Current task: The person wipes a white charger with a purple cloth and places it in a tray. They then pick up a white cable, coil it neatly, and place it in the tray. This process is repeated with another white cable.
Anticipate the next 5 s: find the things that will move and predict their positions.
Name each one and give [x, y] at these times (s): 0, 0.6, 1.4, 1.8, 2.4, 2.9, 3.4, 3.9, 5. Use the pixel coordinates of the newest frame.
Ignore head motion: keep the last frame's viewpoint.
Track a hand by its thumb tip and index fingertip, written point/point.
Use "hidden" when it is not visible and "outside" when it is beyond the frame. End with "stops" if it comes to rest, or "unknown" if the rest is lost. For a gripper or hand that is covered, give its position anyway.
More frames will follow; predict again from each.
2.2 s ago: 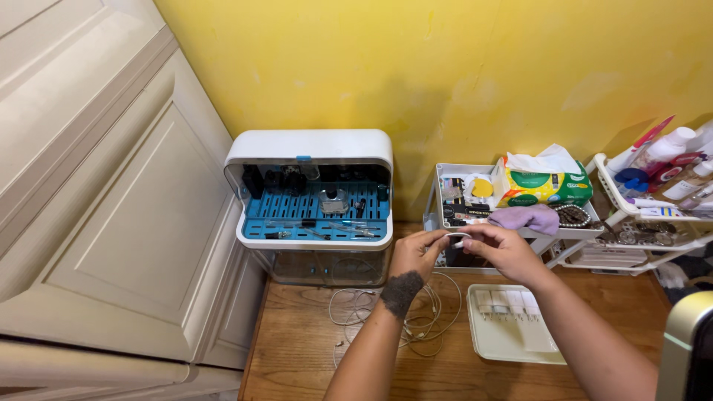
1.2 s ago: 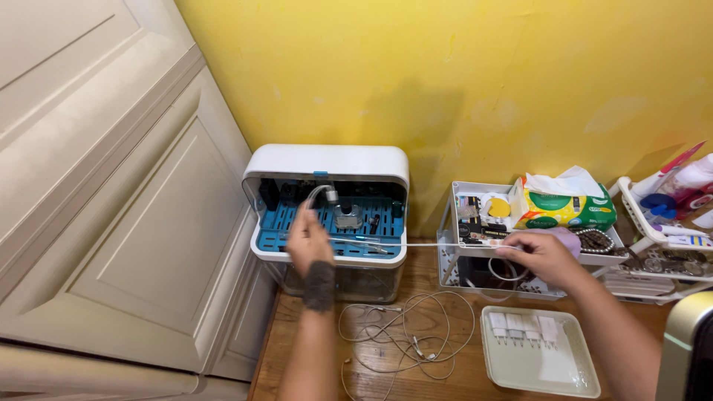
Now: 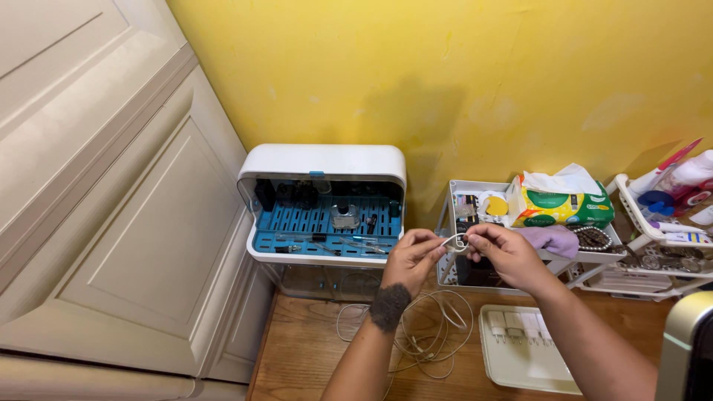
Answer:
white charging cable: [456, 243] [453, 246] [457, 244] [454, 246] [458, 250] [464, 256] stops
left hand: [444, 249]/[447, 237] [451, 244]/[449, 236] [442, 255]/[439, 237] [438, 250]/[443, 246] [452, 255]/[447, 249] [442, 247]/[453, 248] [448, 253]/[452, 242] [453, 252]/[456, 245] [459, 257]/[459, 245]
right hand: [473, 240]/[463, 241] [458, 266]/[469, 225] [482, 242]/[475, 237] [472, 250]/[465, 243] [476, 242]/[467, 236] [480, 241]/[469, 240] [467, 256]/[461, 246] [477, 253]/[469, 246] [476, 261]/[469, 264]

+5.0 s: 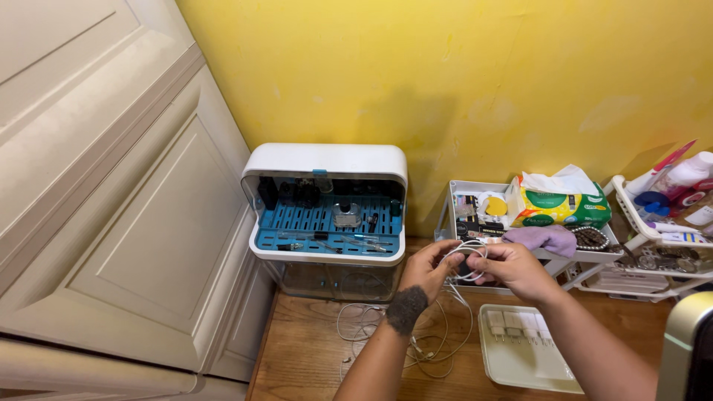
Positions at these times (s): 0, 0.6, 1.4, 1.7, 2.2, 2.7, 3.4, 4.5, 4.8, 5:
white charging cable: [466, 261] [461, 264] [463, 261] [469, 254] [495, 237] [481, 241] [456, 267] [468, 265] [469, 258] [477, 246]
left hand: [458, 256]/[458, 244] [452, 251]/[454, 245] [453, 257]/[454, 241] [455, 268]/[450, 235] [430, 260]/[431, 243] [449, 263]/[429, 233] [435, 241]/[436, 231] [461, 252]/[459, 266] [460, 252]/[460, 256] [451, 253]/[455, 247]
right hand: [475, 261]/[469, 263] [468, 263]/[461, 249] [467, 255]/[462, 241] [482, 245]/[474, 235] [513, 221]/[506, 215] [500, 226]/[490, 224] [472, 255]/[460, 257] [482, 258]/[472, 259] [485, 247]/[487, 264] [504, 232]/[505, 246]

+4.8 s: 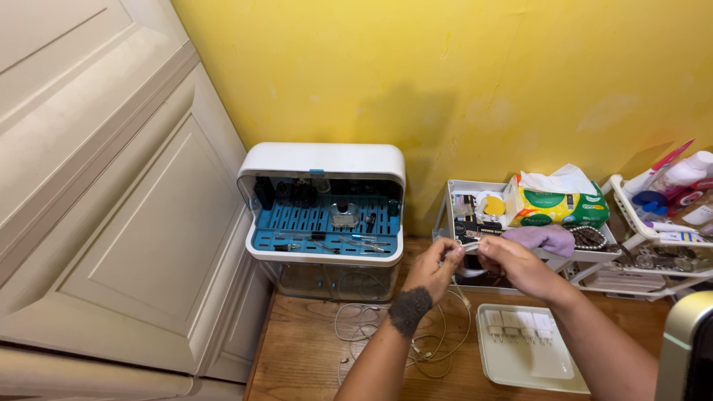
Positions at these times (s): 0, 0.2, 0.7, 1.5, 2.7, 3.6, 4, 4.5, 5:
white charging cable: [468, 256] [477, 244] [465, 249] [469, 264] [465, 261] [471, 271] [469, 279] [461, 289] [455, 296]
left hand: [459, 250]/[459, 254] [451, 252]/[454, 245] [450, 243]/[458, 253] [459, 249]/[460, 260] [451, 241]/[454, 261] [455, 262]/[464, 259] [458, 260]/[463, 271] [445, 289]/[453, 278] [440, 291]/[445, 283]
right hand: [485, 245]/[486, 262] [504, 230]/[505, 244] [490, 246]/[475, 250] [485, 253]/[472, 255] [473, 274]/[468, 256] [482, 261]/[470, 268] [482, 261]/[483, 278] [482, 278]/[470, 285] [476, 280]/[466, 292]

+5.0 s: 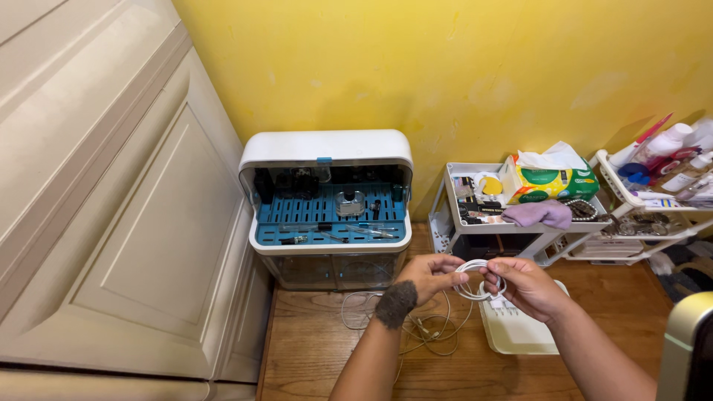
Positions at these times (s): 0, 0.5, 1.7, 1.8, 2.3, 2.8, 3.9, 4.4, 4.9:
white charging cable: [477, 280] [477, 277] [466, 267] [467, 267] [467, 264] [467, 266] [464, 268] [462, 260] [460, 259]
left hand: [464, 276]/[466, 268] [453, 259]/[462, 258] [447, 251]/[460, 268] [448, 249]/[459, 268] [457, 253]/[456, 243] [451, 254]/[460, 257] [454, 252]/[449, 247] [449, 255]/[443, 241] [449, 252]/[454, 240]
right hand: [494, 263]/[485, 275] [495, 259]/[484, 269] [480, 257]/[471, 256] [481, 257]/[474, 256] [479, 255]/[476, 240] [473, 260]/[470, 246] [469, 256]/[462, 247] [477, 258]/[469, 245] [474, 264]/[465, 255]

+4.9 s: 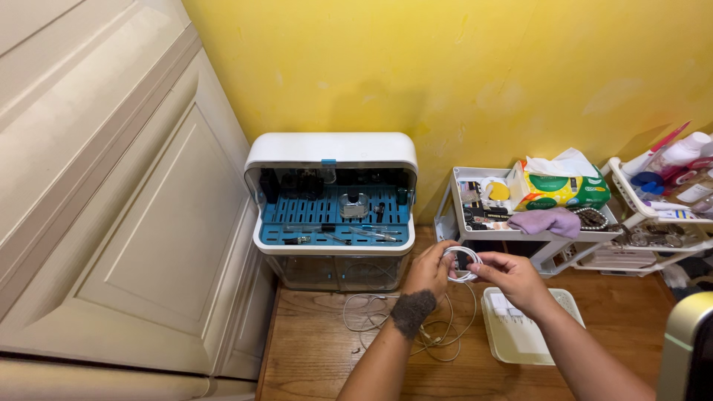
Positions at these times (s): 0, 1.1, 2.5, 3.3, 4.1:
right hand: [476, 269]/[468, 259] [492, 261]/[482, 265] [481, 257]/[479, 251] [486, 267]/[473, 261] [495, 264]/[484, 256]

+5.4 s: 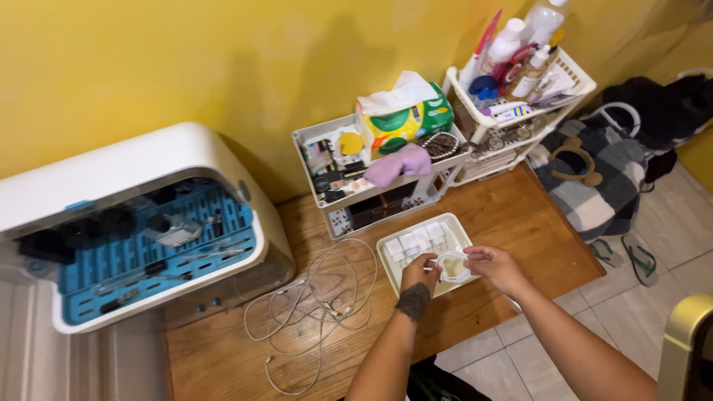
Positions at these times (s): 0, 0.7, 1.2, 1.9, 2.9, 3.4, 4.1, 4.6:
white charging cable: [331, 299] [331, 299] [331, 299] [331, 299] [309, 293] [325, 257] [363, 228] [358, 235]
left hand: [439, 268]/[437, 257] [434, 265]/[432, 258] [440, 263]/[435, 261] [352, 297]/[348, 288] [302, 301]/[295, 285] [311, 270]/[310, 262] [345, 250]/[345, 234] [338, 252]/[335, 233]
right hand: [468, 262]/[464, 254] [468, 253]/[464, 247] [467, 260]/[460, 247] [386, 282]/[379, 270] [326, 290]/[326, 284] [357, 252]/[352, 242] [393, 212]/[379, 214] [392, 221]/[377, 212]

